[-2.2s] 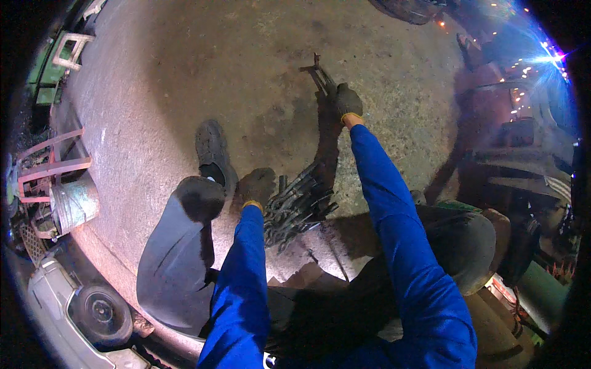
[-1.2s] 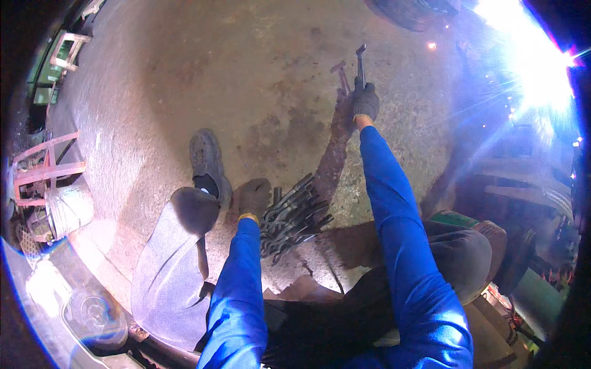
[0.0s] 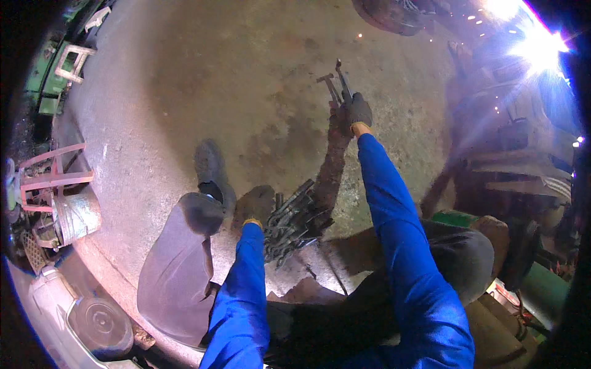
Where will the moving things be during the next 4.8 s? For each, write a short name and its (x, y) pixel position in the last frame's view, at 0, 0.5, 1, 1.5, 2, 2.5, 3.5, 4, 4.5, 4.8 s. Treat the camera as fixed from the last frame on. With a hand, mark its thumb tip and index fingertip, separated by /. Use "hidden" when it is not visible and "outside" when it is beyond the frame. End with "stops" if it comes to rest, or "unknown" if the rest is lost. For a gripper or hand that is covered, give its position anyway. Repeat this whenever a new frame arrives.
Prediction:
metal chipping hammer: (344, 81) (351, 82) (374, 152) (356, 208) (359, 214) (354, 219) (347, 212) (349, 216) (360, 214) (372, 203)
left hand: (273, 194)/(271, 189) (275, 189)/(273, 185) (319, 187)/(318, 187) (329, 195)/(324, 191) (326, 203)/(321, 193) (329, 205)/(322, 196) (326, 197)/(319, 193) (322, 190)/(316, 177) (316, 181)/(311, 177) (314, 186)/(305, 184)
right hand: (349, 95)/(357, 101) (353, 96)/(361, 102) (365, 167)/(375, 172) (347, 221)/(355, 223) (349, 233)/(356, 230) (349, 239)/(356, 232) (344, 231)/(352, 225) (349, 233)/(356, 230) (354, 228)/(359, 229) (364, 213)/(368, 217)

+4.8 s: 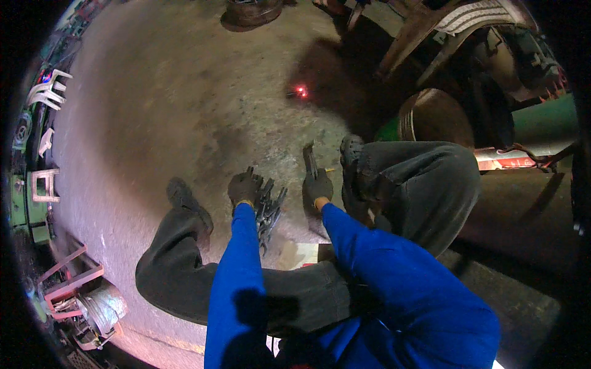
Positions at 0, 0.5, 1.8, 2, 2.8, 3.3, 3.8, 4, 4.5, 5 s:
metal chipping hammer: (311, 161) (340, 91) (311, 161) (307, 161) (311, 155) (323, 158) (310, 153) (297, 146) (284, 144) (287, 139)
bent rebar rod with socket end: (311, 93) (318, 81) (294, 92) (292, 95) (248, 143) (268, 134) (264, 137) (273, 132) stops
left hand: (252, 174)/(248, 178) (260, 176)/(252, 173) (272, 142)/(263, 140) (270, 143)/(262, 143) (230, 146)/(226, 144) (246, 137)/(236, 134) (246, 141)/(241, 135) stops
right hand: (309, 172)/(318, 174) (335, 101)/(340, 104) (309, 170)/(313, 173) (307, 170)/(310, 173) (309, 165)/(303, 170) (324, 165)/(314, 171) (303, 164)/(303, 170) (290, 163)/(293, 165) (279, 157)/(283, 161) (279, 158)/(282, 158)

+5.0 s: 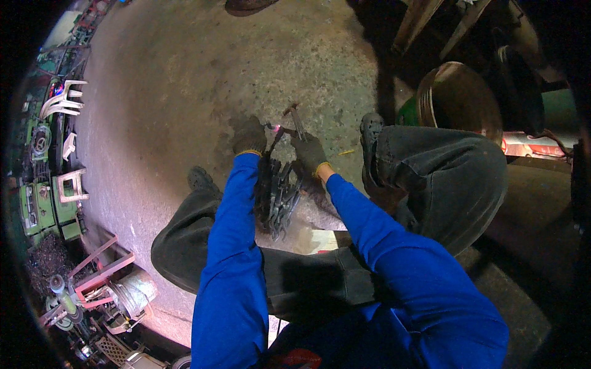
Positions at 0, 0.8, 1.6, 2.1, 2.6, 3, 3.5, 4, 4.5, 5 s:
metal chipping hammer: (297, 122) (291, 127) (285, 137) (288, 130) (291, 126) (284, 124) (286, 132) (287, 135) (283, 133) (279, 133)
bent rebar rod with socket end: (267, 125) (268, 125) (261, 131) (260, 127) (259, 129) (259, 128) (261, 130) (265, 126) (260, 128) (252, 133)
left hand: (258, 127)/(252, 123) (256, 128)/(251, 122) (252, 129)/(240, 122) (252, 130)/(241, 125) (250, 130)/(237, 126) (251, 131)/(239, 121) (252, 130)/(240, 127) (257, 128)/(246, 116) (254, 128)/(244, 118) (251, 133)/(242, 123)
right hand: (291, 142)/(295, 141) (288, 144)/(292, 144) (286, 149)/(292, 148) (284, 148)/(290, 145) (287, 145)/(291, 144) (280, 142)/(288, 141) (280, 146)/(288, 147) (284, 148)/(290, 147) stops

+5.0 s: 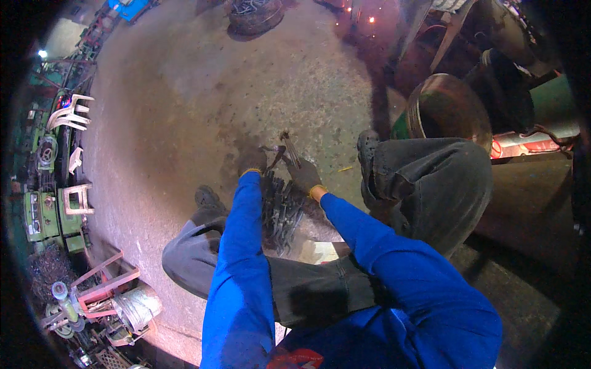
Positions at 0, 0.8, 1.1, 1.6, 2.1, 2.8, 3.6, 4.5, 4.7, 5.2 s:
metal chipping hammer: (291, 149) (301, 147) (294, 153) (300, 152) (301, 153) (297, 153) (299, 143) (301, 144) (312, 149) (322, 158)
bent rebar rod with socket end: (266, 149) (276, 146) (271, 148) (276, 150) (283, 149) (276, 150) (282, 151) (270, 156) (231, 147) (172, 148)
left hand: (265, 148)/(257, 139) (268, 147)/(264, 138) (268, 150)/(264, 146) (271, 150)/(267, 145) (277, 150)/(272, 138) (271, 150)/(271, 146) (273, 154)/(275, 151) (266, 153)/(261, 145) (228, 146)/(222, 147) (139, 168)/(153, 177)
right hand: (292, 165)/(297, 163) (296, 161)/(304, 161) (295, 163)/(303, 166) (297, 165)/(306, 171) (299, 164)/(307, 165) (299, 163)/(308, 167) (294, 159)/(302, 162) (299, 156)/(306, 163) (308, 171)/(315, 168) (320, 173)/(323, 175)

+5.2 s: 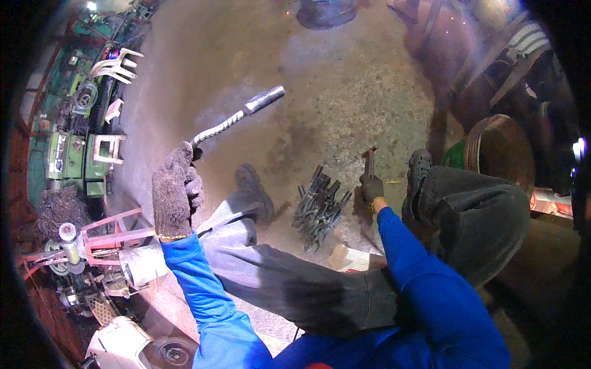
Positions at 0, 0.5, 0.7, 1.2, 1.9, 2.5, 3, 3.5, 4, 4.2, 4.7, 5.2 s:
metal chipping hammer: (370, 163) (373, 165) (380, 166) (377, 164) (379, 163) (375, 163) (379, 162) (374, 163) (362, 143) (349, 152) (351, 149) (349, 144)
bent rebar rod with socket end: (230, 122) (227, 115) (237, 110) (235, 110) (262, 99) (260, 112) (270, 115) (310, 130) (331, 144) stops
left hand: (189, 135)/(202, 148) (194, 147)/(201, 150) (207, 145)/(205, 142) (215, 148)/(210, 143) (232, 158)/(231, 138) (232, 166)/(235, 151) (245, 166)/(248, 153) (300, 140)/(302, 136) (324, 143)/(324, 138) (326, 141)/(329, 135) (317, 142)/(316, 131) (318, 145)/(313, 137)
right hand: (366, 178)/(367, 180) (366, 181)/(368, 182) (367, 184)/(370, 184) (370, 178)/(369, 184) (366, 182)/(369, 182) (368, 178)/(369, 183) (370, 176)/(370, 182) (364, 177)/(369, 179) (355, 158)/(361, 159) (348, 161)/(356, 163) stops

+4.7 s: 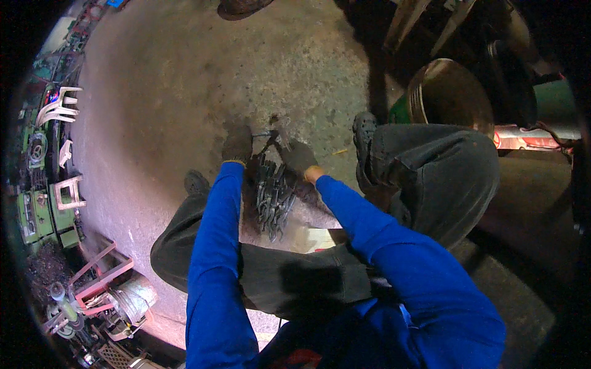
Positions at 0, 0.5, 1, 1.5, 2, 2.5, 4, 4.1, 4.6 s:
metal chipping hammer: (281, 134) (278, 128) (291, 125) (288, 132) (284, 137) (304, 125) (284, 130) (281, 130) (274, 135)
bent rebar rod with socket end: (259, 135) (257, 133) (265, 133) (266, 136) (261, 141) (273, 126) (262, 134) (256, 140) (257, 140)
left hand: (246, 137)/(242, 126) (248, 139)/(241, 132) (252, 135)/(247, 122) (254, 137)/(253, 134) (255, 140)/(253, 138) (266, 135)/(263, 131) (252, 147)/(255, 143) stops
right hand: (279, 146)/(288, 148) (278, 145)/(289, 145) (284, 146)/(293, 147) (281, 151)/(291, 153) (283, 152)/(292, 153) (290, 153)/(300, 152) (284, 144)/(291, 143) (283, 145)/(287, 145) (277, 148)/(284, 150)

